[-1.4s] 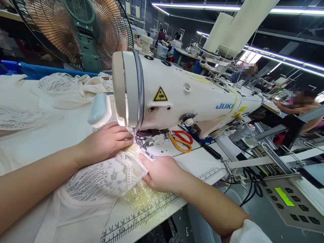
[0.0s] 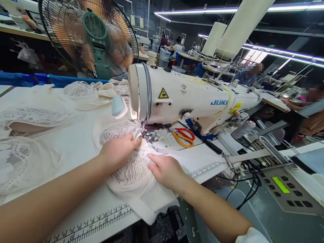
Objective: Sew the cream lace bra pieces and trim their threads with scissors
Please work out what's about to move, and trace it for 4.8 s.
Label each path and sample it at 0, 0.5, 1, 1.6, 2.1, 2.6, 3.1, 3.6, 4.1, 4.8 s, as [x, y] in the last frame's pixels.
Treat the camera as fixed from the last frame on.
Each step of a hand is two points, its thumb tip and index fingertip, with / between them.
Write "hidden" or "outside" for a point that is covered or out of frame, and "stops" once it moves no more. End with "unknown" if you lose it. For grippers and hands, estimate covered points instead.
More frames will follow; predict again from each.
cream lace bra: [133, 170] [134, 167] [135, 158] [134, 148] [132, 143] [134, 141] [133, 139] [134, 134] [128, 128] [123, 124]
left hand: [126, 146]/[138, 140] [131, 143]/[137, 140] [129, 131]/[132, 132] [128, 157]/[125, 138] [125, 145]/[122, 130] [126, 137]/[119, 130] [124, 126]/[112, 125] [148, 169]/[149, 161] [142, 157]/[144, 151] [140, 145]/[141, 138]
right hand: [148, 166]/[146, 156] [151, 159]/[148, 152] [157, 158]/[152, 158] [157, 161]/[148, 154] [157, 161]/[147, 152] [173, 171]/[160, 171] [169, 168]/[156, 168] [162, 165]/[149, 160] [158, 162]/[147, 148] [153, 162]/[148, 153]

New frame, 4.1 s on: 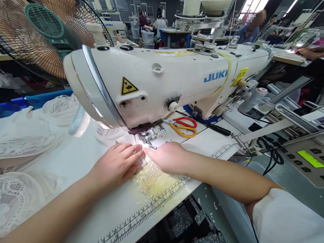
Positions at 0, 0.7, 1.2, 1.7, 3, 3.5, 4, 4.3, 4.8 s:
cream lace bra: [115, 136] [109, 133] [91, 123] [75, 114] [64, 105] stops
cream lace bra: [23, 169] [23, 169] [23, 169] [23, 169] hidden hidden outside outside outside
left hand: [141, 163]/[143, 155] [136, 150]/[137, 141] unknown
right hand: [160, 163]/[146, 149] [155, 164]/[148, 155] [159, 168]/[147, 158] [156, 165]/[148, 161] unknown

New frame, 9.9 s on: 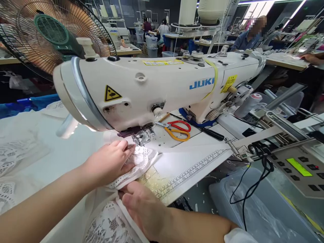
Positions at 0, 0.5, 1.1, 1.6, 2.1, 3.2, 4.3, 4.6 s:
cream lace bra: [116, 189] [124, 207] [121, 205] [114, 190] [111, 179] [115, 182] [124, 182] [127, 181]
left hand: [132, 161]/[133, 148] [137, 187]/[141, 194] [127, 174]/[137, 176] [126, 164]/[139, 162] [123, 151]/[135, 150] [124, 153]/[114, 159] [118, 163]/[130, 154] [120, 161]/[131, 149]
right hand: [116, 198]/[98, 196] [161, 172]/[147, 171] [152, 180]/[143, 172] [145, 180]/[137, 166] [145, 180]/[137, 165] [137, 181]/[139, 151] [142, 179]/[152, 186] [143, 173]/[152, 180]

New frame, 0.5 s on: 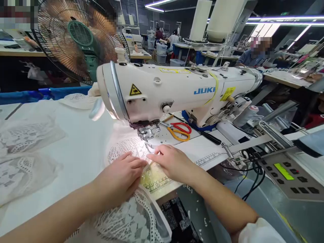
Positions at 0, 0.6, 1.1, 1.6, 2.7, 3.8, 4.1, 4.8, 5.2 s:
cream lace bra: [127, 189] [123, 188] [118, 175] [116, 166] [122, 166] [128, 169] [130, 169] [127, 164] [129, 158]
left hand: [140, 174]/[142, 181] [131, 162]/[140, 166] [131, 155]/[142, 154] [128, 143]/[139, 144] [132, 142]/[122, 147] [124, 152]/[134, 147] [125, 151]/[136, 142] [128, 143]/[135, 138] [122, 146]/[127, 142]
right hand: [162, 164]/[149, 162] [152, 171]/[145, 164] [146, 171]/[140, 157] [146, 170]/[140, 157] [141, 167]/[144, 143] [144, 168]/[153, 174] [145, 164]/[154, 169] [143, 160]/[149, 169] [148, 164]/[144, 156]

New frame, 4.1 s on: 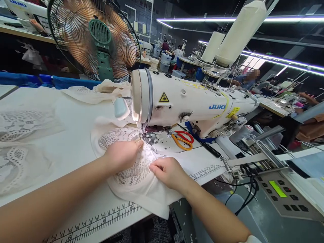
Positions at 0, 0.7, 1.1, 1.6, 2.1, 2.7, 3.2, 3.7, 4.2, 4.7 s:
cream lace bra: [134, 172] [131, 167] [134, 161] [130, 149] [131, 144] [132, 141] [136, 139] [131, 136] [128, 133] [125, 131]
left hand: [130, 153]/[140, 145] [134, 145]/[139, 140] [129, 147]/[132, 144] [126, 162]/[126, 141] [124, 145]/[125, 131] [126, 137]/[121, 131] [143, 152]/[145, 151] [142, 178]/[149, 174] [135, 161]/[147, 162] [130, 151]/[145, 156]
right hand: [151, 168]/[161, 175] [149, 164]/[155, 174] [154, 169]/[148, 160] [157, 165]/[151, 161] [154, 162]/[147, 151] [152, 160]/[150, 158] [160, 172]/[160, 172] [161, 181]/[156, 176] [154, 173]/[149, 161] [149, 166]/[147, 152]

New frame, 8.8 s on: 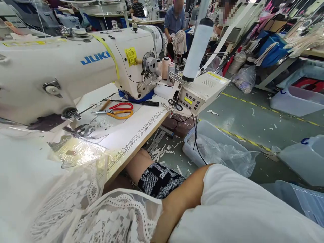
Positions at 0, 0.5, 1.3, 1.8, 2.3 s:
cream lace bra: hidden hidden [77, 200] [85, 199] [96, 198]

